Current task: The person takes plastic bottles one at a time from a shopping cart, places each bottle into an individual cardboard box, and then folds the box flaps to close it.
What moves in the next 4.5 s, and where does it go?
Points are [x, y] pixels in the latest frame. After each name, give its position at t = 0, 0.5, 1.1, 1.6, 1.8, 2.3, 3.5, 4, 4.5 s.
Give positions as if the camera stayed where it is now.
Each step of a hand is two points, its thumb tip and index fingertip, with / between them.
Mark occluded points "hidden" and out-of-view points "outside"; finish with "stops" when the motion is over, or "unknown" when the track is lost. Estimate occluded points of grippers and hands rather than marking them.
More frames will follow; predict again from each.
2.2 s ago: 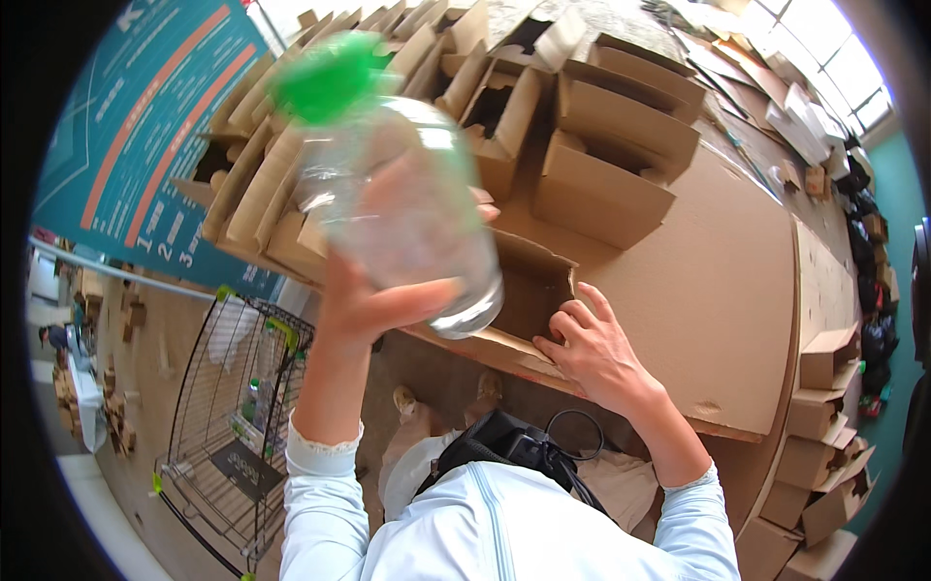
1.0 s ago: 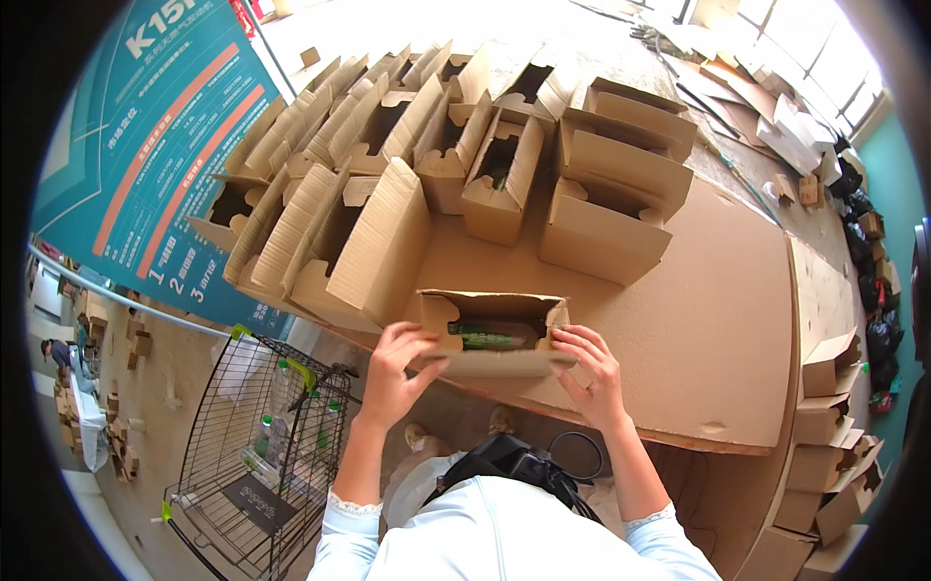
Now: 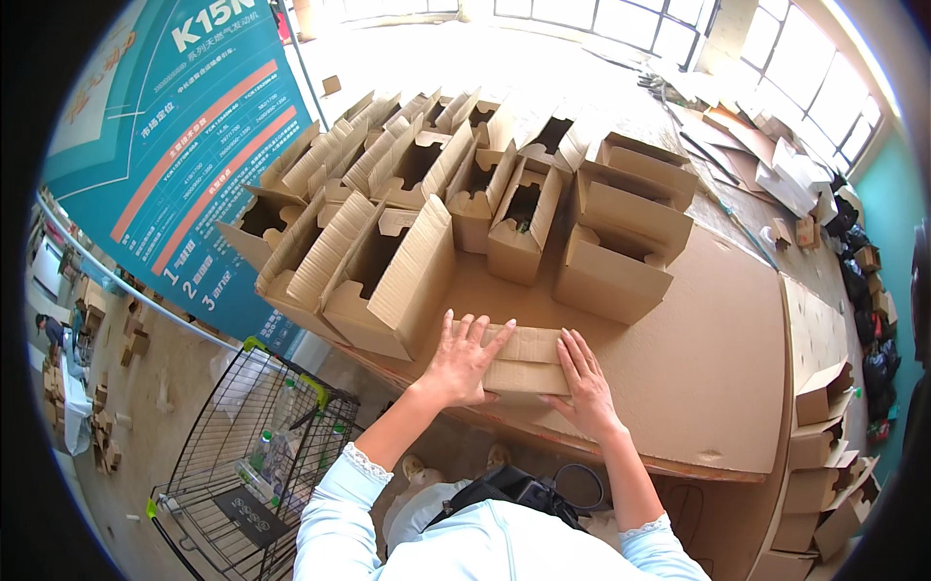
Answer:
small brown cardboard box: [521, 363] [522, 362] [522, 358] [464, 297] [453, 294] [457, 292] [452, 298] stops
small brown cardboard box: [823, 395] [823, 395] [823, 395] [823, 395] [823, 395] [823, 395] [834, 398] [829, 400] [756, 375]
left hand: [492, 394]/[513, 321] [493, 393]/[513, 319] [493, 392]/[510, 320] [477, 340]/[441, 296] [473, 331]/[439, 299] [483, 314]/[468, 285] [596, 445]/[622, 419] [606, 454]/[630, 427] [615, 450]/[634, 426]
right hand: [546, 397]/[562, 339] [546, 395]/[563, 338] [546, 391]/[557, 336] [499, 318]/[500, 279] [479, 331]/[490, 284] [498, 377]/[503, 327] [806, 406]/[823, 400] [809, 391]/[812, 400] [749, 397]/[747, 399]

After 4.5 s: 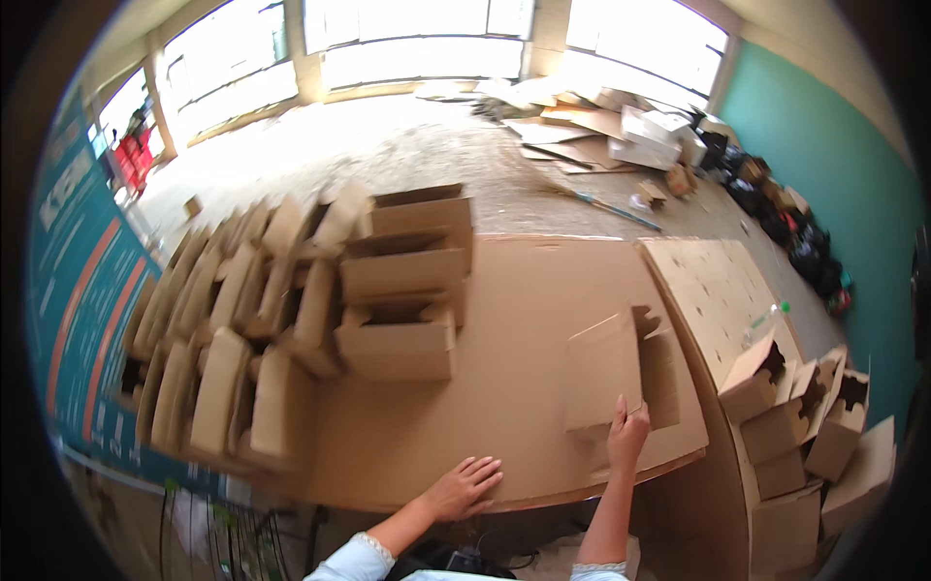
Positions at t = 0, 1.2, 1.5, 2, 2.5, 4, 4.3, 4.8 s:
small brown cardboard box: [623, 375] hidden hidden [474, 431] [453, 445] [435, 455] [419, 454] [412, 453]
clear plastic bottle with green cap: hidden outside outside outside [140, 451] [424, 451] stops
left hand: [491, 503]/[501, 474] outside outside outside [126, 480]/[131, 400] [411, 523]/[421, 483] [396, 493]/[402, 459] [356, 503]/[320, 452]
right hand: [629, 398]/[631, 399] [464, 439]/[462, 409] [461, 433]/[486, 398] [515, 440]/[525, 405] [509, 484]/[501, 472] [690, 429]/[690, 420] [721, 400]/[736, 384] [482, 490]/[482, 448]

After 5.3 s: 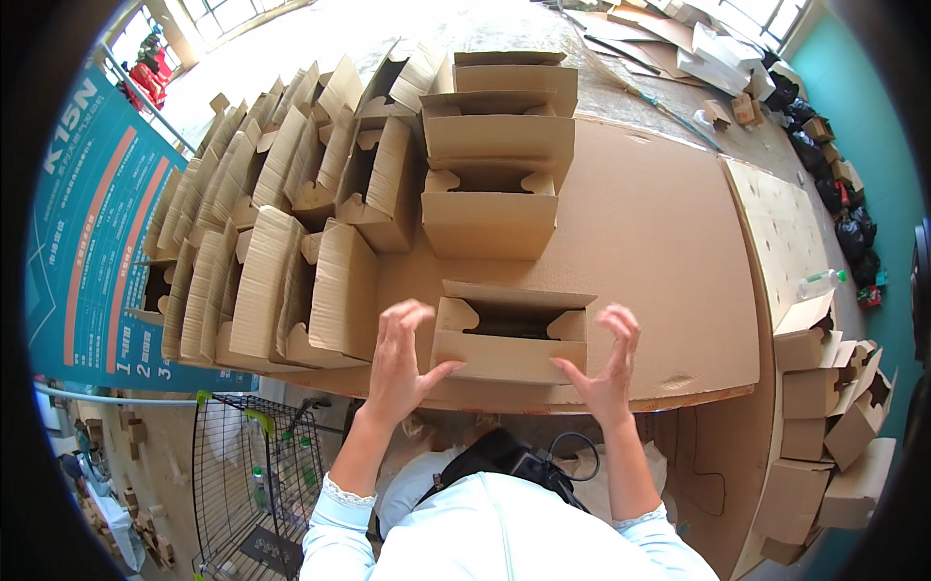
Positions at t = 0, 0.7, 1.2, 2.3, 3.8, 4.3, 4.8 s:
small brown cardboard box: [512, 334] [509, 343] [404, 318] [397, 296] stops
clear plastic bottle with green cap: [290, 463] [290, 463] [290, 463] [290, 463] [270, 459] [333, 439] [532, 352]
left hand: [458, 363]/[437, 306] [471, 372]/[503, 295] [428, 365]/[388, 326] [303, 454]/[284, 439] [272, 471]/[274, 472] [317, 439]/[348, 408] [547, 356]/[539, 343]
right hand: [561, 354]/[600, 314] [551, 380]/[554, 315] [465, 299]/[437, 263] [481, 370]/[474, 328] [474, 433]/[464, 388] [581, 380]/[589, 356] [788, 351]/[808, 338]

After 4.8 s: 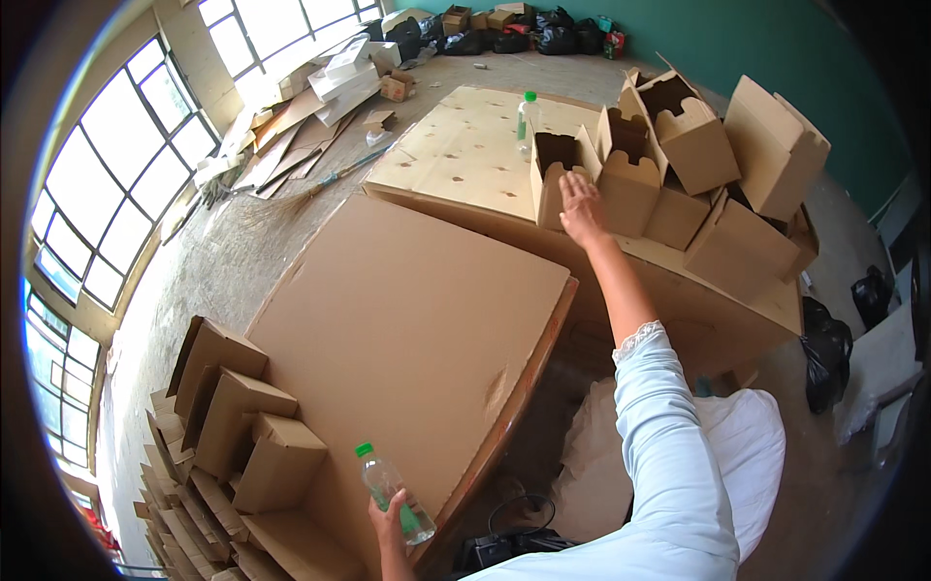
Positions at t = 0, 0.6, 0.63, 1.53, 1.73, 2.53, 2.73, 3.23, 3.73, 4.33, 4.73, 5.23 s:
clear plastic bottle with green cap: [394, 497] [398, 495] [398, 495] outside outside [377, 513] [378, 504] [378, 516] [378, 528] hidden hidden hidden
small brown cardboard box: [561, 174] [561, 174] [560, 165] [414, 506] [408, 533] [357, 537] [358, 534] [343, 548] [343, 548] [339, 548] [344, 554] [358, 537]
left hand: [402, 490]/[395, 484] [411, 491]/[401, 489] [412, 490]/[402, 489] outside/[347, 579] outside [397, 544]/[359, 514] [395, 540]/[372, 517] [392, 530]/[394, 522] [368, 537]/[352, 522] [353, 580]/[320, 574] [332, 571]/[304, 550] [374, 566]/[325, 510]
right hand: [563, 211]/[562, 177] [556, 208]/[553, 175] [555, 208]/[552, 176] [478, 485]/[467, 485] [463, 501]/[454, 503] [417, 492]/[409, 497] [415, 487]/[402, 493] [408, 479]/[392, 473] [405, 535]/[358, 493] [390, 526]/[345, 496] [378, 517]/[342, 507] [400, 535]/[349, 512]

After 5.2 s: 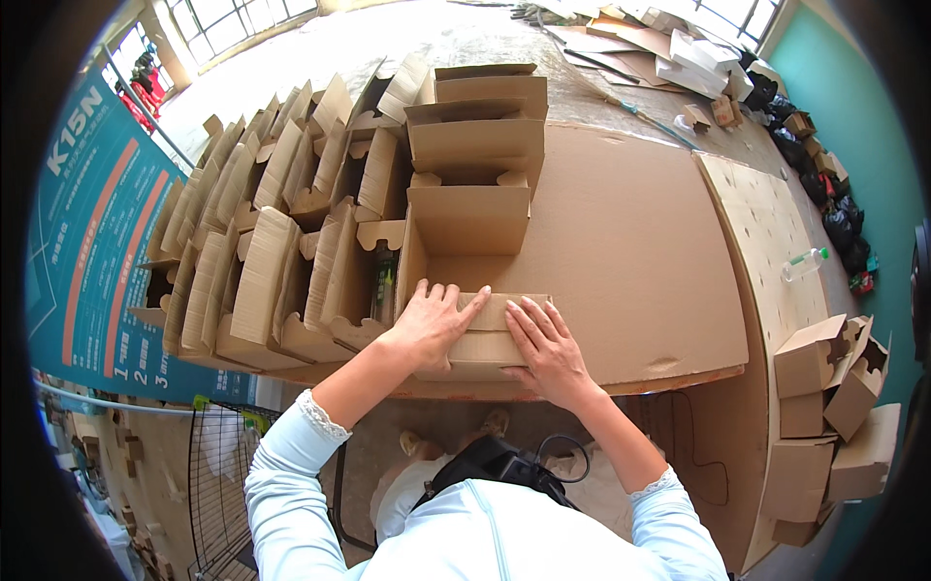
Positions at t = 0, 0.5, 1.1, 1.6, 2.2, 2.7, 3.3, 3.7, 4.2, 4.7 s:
small brown cardboard box: [487, 337] [478, 263] [476, 255] stops
larger brown cardboard box: [857, 378] [857, 378] [857, 378] [857, 378] [858, 393] [883, 330] [590, 342] [537, 348] [581, 326] [612, 341]
small brown cardboard box: [812, 356] [812, 356] [812, 356] [812, 356] [810, 362] [792, 305] stops
left hand: [443, 367]/[483, 288] [441, 291]/[471, 223] [429, 260]/[460, 223] [511, 350]/[544, 309] [500, 405]/[540, 369] [515, 401]/[548, 368] [499, 403]/[492, 342] [426, 431]/[416, 397] [261, 479]/[256, 477] [285, 460]/[267, 454]
right hand: [507, 372]/[511, 313] [500, 285]/[501, 238] [501, 278]/[510, 237] [832, 348]/[848, 340] [853, 368]/[851, 372] [889, 378]/[889, 375] [679, 392]/[657, 389] [605, 405]/[598, 374] [631, 381]/[642, 358] [651, 401]/[660, 373]

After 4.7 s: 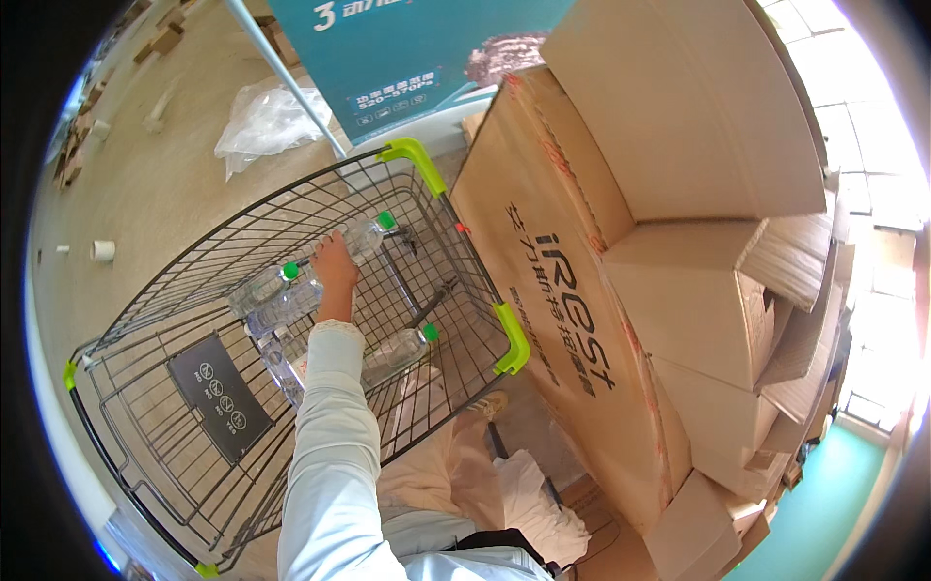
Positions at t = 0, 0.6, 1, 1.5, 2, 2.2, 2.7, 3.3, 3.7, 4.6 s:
larger brown cardboard box: [701, 535] [718, 542] [722, 543] [723, 555] [732, 547] [727, 541] [725, 539] [716, 509] [715, 519] [712, 521]
clear plastic bottle with green cap: [354, 243] [236, 233] [807, 558] [710, 539] [670, 494] stops
clear plastic bottle with green cap: [396, 353] [396, 353] [396, 353] [396, 353] [396, 353] [396, 353] [396, 353] [396, 353] [406, 344] [424, 532]
left hand: [352, 269]/[336, 236] [288, 229]/[264, 213] outside/[833, 518] [712, 553]/[726, 535] [686, 496]/[690, 487] [694, 495]/[691, 491] [751, 566]/[763, 557] [288, 341]/[288, 344] [393, 372]/[389, 340] [401, 450]/[338, 360]
right hand: [681, 576]/[694, 568] [663, 570]/[696, 554] [675, 580]/[681, 575] [682, 578]/[682, 576] [684, 576]/[689, 575] [678, 575]/[684, 575] [698, 566]/[713, 564] [722, 552]/[719, 547] [719, 572]/[723, 570] [694, 570]/[705, 564]

